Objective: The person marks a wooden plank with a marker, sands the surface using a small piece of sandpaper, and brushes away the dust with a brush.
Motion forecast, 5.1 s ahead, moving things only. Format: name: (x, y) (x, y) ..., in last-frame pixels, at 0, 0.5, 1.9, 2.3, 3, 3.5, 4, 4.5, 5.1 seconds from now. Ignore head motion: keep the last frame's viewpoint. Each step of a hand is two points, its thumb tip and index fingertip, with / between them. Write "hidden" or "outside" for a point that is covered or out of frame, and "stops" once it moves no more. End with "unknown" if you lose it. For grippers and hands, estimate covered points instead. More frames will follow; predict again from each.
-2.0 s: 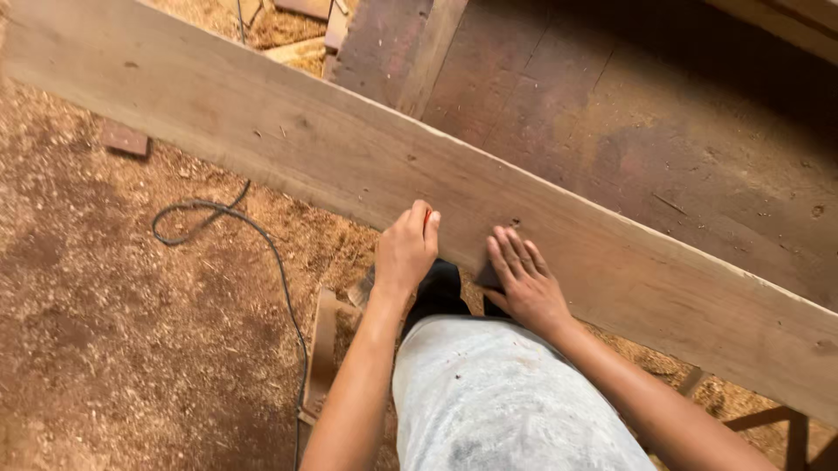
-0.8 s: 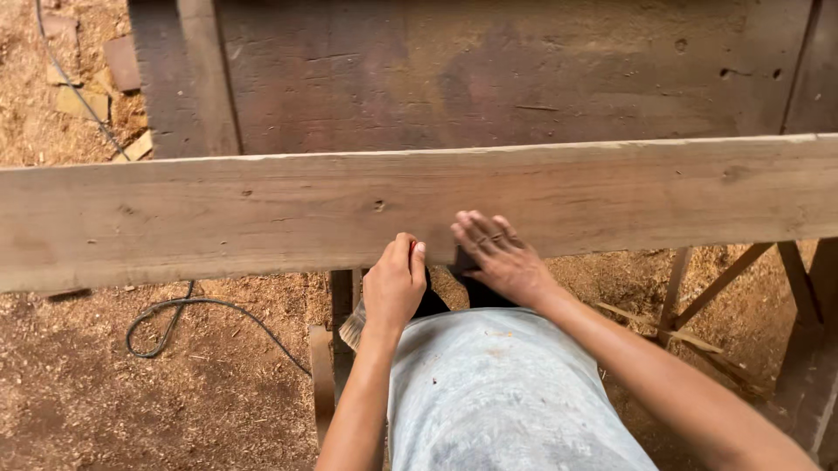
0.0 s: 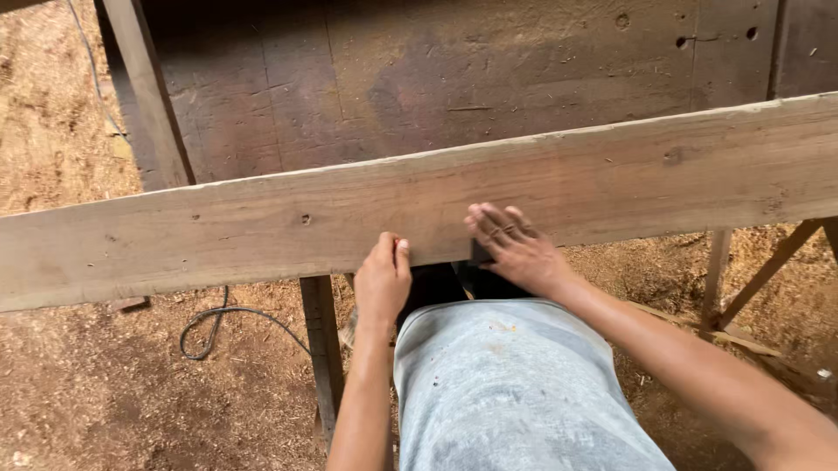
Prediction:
paintbrush with yellow and orange handle: (372, 293) (385, 290) (382, 278) (388, 269) (391, 267) (392, 266) (406, 270) (409, 273) (423, 276)
small piece of black sandpaper: (483, 249) (514, 252) (495, 271) (496, 256) (479, 258) (476, 268) (482, 269) (504, 270) (511, 283)
left hand: (404, 241)/(398, 244) (420, 239)/(414, 245) (447, 263)/(437, 261) (455, 260)/(447, 256) (454, 260)/(447, 256) (453, 266)/(446, 258) (463, 282)/(453, 274) (475, 269)/(462, 258) (485, 273)/(473, 265)
right hand: (478, 274)/(477, 222) (520, 261)/(502, 227) (505, 262)/(498, 259) (508, 245)/(494, 236) (496, 247)/(478, 250) (480, 257)/(481, 256) (484, 259)/(503, 279) (514, 262)/(499, 278) (519, 273)/(509, 271)

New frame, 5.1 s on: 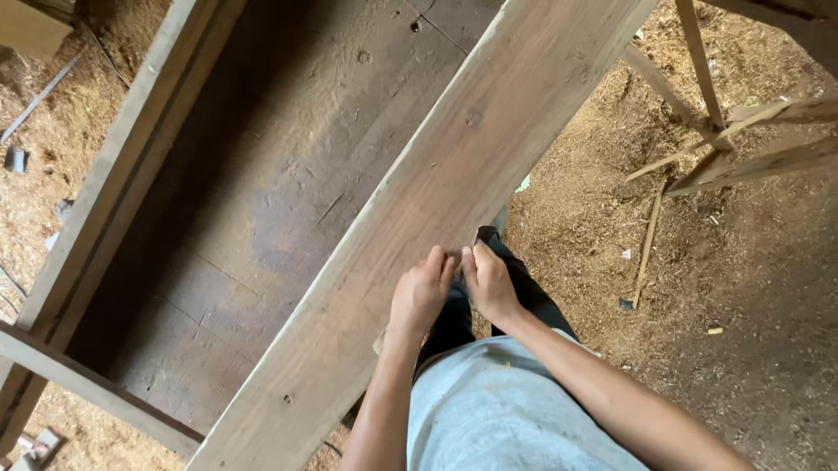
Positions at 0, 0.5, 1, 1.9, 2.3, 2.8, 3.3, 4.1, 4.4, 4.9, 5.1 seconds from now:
paintbrush with yellow and orange handle: (412, 304) (416, 291) (411, 289) (434, 274) (439, 269) (435, 275) (431, 275) (431, 268) (442, 270) (440, 270) (435, 275)
small piece of black sandpaper: (477, 245) (494, 214) (490, 216) (508, 199) (543, 178) (499, 224) (511, 218) (509, 215) (520, 216) (547, 181) (541, 186)
left hand: (453, 256)/(442, 259) (454, 252)/(443, 255) (455, 251)/(443, 253) (481, 235)/(469, 237) (486, 239)/(465, 235) (473, 244)/(462, 234) (462, 251)/(460, 246) (478, 238)/(471, 234) (494, 231)/(476, 233) (489, 238)/(471, 236) (484, 242)/(466, 239)
right hand: (469, 234)/(470, 236) (484, 220)/(484, 242) (484, 225)/(484, 241) (492, 210)/(501, 227) (519, 194)/(522, 211) (493, 214)/(503, 229) (490, 234)/(498, 253) (500, 215)/(505, 228) (515, 211)/(520, 228) (520, 200)/(526, 220) (517, 205)/(520, 225)

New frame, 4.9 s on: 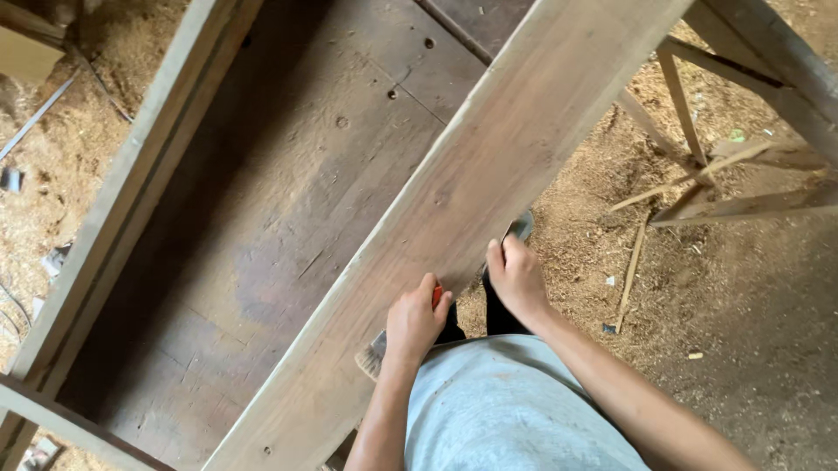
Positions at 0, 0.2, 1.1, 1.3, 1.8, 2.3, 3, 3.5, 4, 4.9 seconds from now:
paintbrush with yellow and orange handle: (401, 327) (397, 330) (384, 341) (404, 318) (423, 296) (434, 292) (413, 214) (413, 207) (347, 206) (324, 195)
small piece of black sandpaper: (504, 239) (498, 245) (457, 275) (444, 239) (430, 254) (458, 218) (461, 258) (402, 268) (365, 290) (356, 292)
left hand: (449, 295)/(432, 292) (445, 298)/(428, 295) (432, 308)/(412, 299) (446, 281)/(424, 273) (438, 257)/(433, 254) (445, 252)/(444, 245) (447, 276)/(441, 276) (398, 283)/(391, 279) (359, 302)/(353, 295) (348, 301)/(347, 295)
right hand: (478, 258)/(485, 276) (475, 263)/(479, 282) (445, 282)/(463, 293) (427, 253)/(437, 267) (412, 273)/(410, 258) (417, 301)/(422, 291) (396, 209)/(396, 208) (410, 222)/(401, 213) (333, 210)/(335, 195) (299, 200)/(326, 199)

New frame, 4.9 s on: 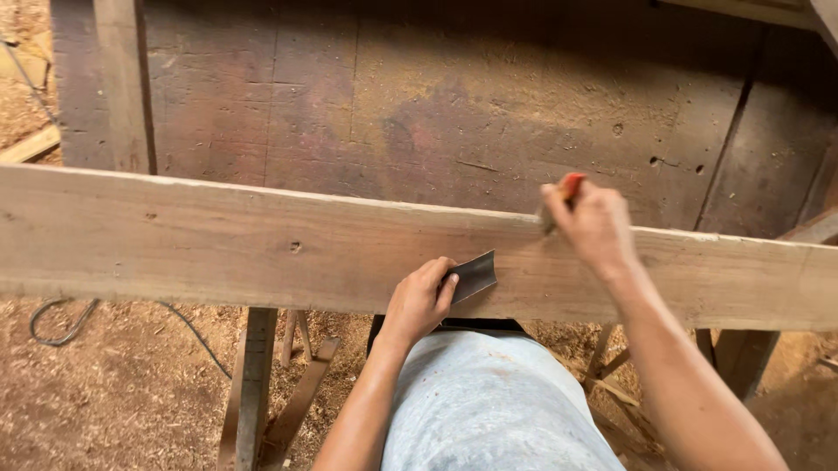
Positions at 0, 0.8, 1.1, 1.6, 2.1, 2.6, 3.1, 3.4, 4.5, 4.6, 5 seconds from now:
paintbrush with yellow and orange handle: (559, 204) (570, 242) (588, 258) (499, 312) (547, 317) (554, 348) (487, 367) (543, 326) (542, 184) (544, 185) (525, 162)
small piece of black sandpaper: (470, 277) (465, 273) (455, 276) (434, 271) (419, 265) (422, 266) (422, 263) (426, 271) (473, 274) (469, 272) (472, 267)
left hand: (455, 273)/(455, 266) (447, 275)/(443, 269) (437, 276)/(435, 270) (422, 269)/(417, 263) (416, 273)/(409, 266) (417, 271)/(409, 266) (418, 270)/(410, 265) (420, 276)/(412, 271) (468, 274)/(460, 265) (465, 271)/(458, 262) (464, 265)/(455, 255)
right hand: (543, 180)/(546, 202) (563, 250)/(555, 250) (562, 268)/(561, 251) (514, 304)/(504, 286) (528, 328)/(525, 328) (543, 342)/(535, 347) (488, 365)/(485, 362) (525, 332)/(520, 336) (524, 176)/(525, 192) (532, 167)/(535, 189) (501, 140)/(506, 169)

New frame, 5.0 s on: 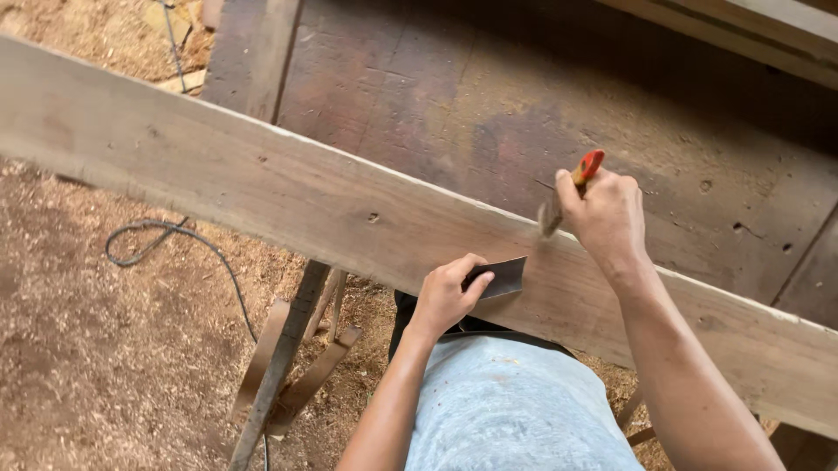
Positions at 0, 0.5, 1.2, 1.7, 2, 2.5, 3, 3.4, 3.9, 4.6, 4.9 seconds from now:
paintbrush with yellow and orange handle: (570, 192) (593, 237) (557, 319) (590, 364) (517, 370) (545, 377) (509, 327) (507, 323) (573, 303) (599, 254) (529, 283)
small piece of black sandpaper: (496, 279) (477, 258) (462, 254) (461, 258) (457, 254) (458, 261) (478, 287) (483, 268) (490, 252) (494, 255) (436, 265)
left hand: (490, 275)/(483, 264) (467, 258)/(461, 252) (452, 258)/(446, 251) (453, 265)/(446, 257) (450, 261)/(444, 253) (450, 265)/(444, 258) (461, 287)/(462, 277) (471, 276)/(472, 268) (477, 262)/(471, 254) (476, 264)/(471, 259) (431, 275)/(420, 266)
right hand: (552, 168)/(550, 195) (567, 243)/(566, 230) (537, 331)/(540, 325) (568, 351)/(566, 350) (512, 376)/(511, 369) (527, 367)/(533, 356) (502, 329)/(506, 320) (504, 329)/(507, 317) (550, 311)/(550, 312) (564, 280)/(562, 266) (532, 298)/(518, 282)

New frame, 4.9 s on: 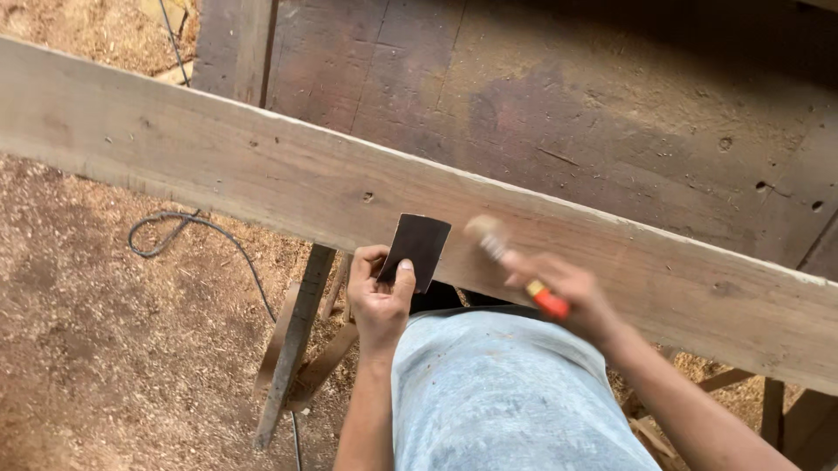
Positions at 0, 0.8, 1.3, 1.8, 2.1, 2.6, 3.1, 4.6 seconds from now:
paintbrush with yellow and orange handle: (516, 267) (499, 268) (563, 267) (526, 322) (531, 338) (558, 341) (554, 329) (389, 220)
small piece of black sandpaper: (415, 251) (391, 276) (365, 272) (381, 266) (375, 253) (376, 253) (383, 261) (294, 209)
left hand: (411, 262)/(398, 253) (379, 278)/(382, 273) (372, 281)/(368, 266) (379, 274)/(381, 263) (375, 264)/(388, 245) (378, 265)/(389, 254) (384, 273)/(395, 262) (304, 213)/(312, 199)
right hand: (519, 282)/(505, 266) (497, 288)/(491, 274) (545, 269)/(546, 260) (515, 311)/(520, 310) (511, 332)/(515, 324) (542, 325)/(536, 328) (535, 324)/(538, 327) (402, 244)/(391, 216)

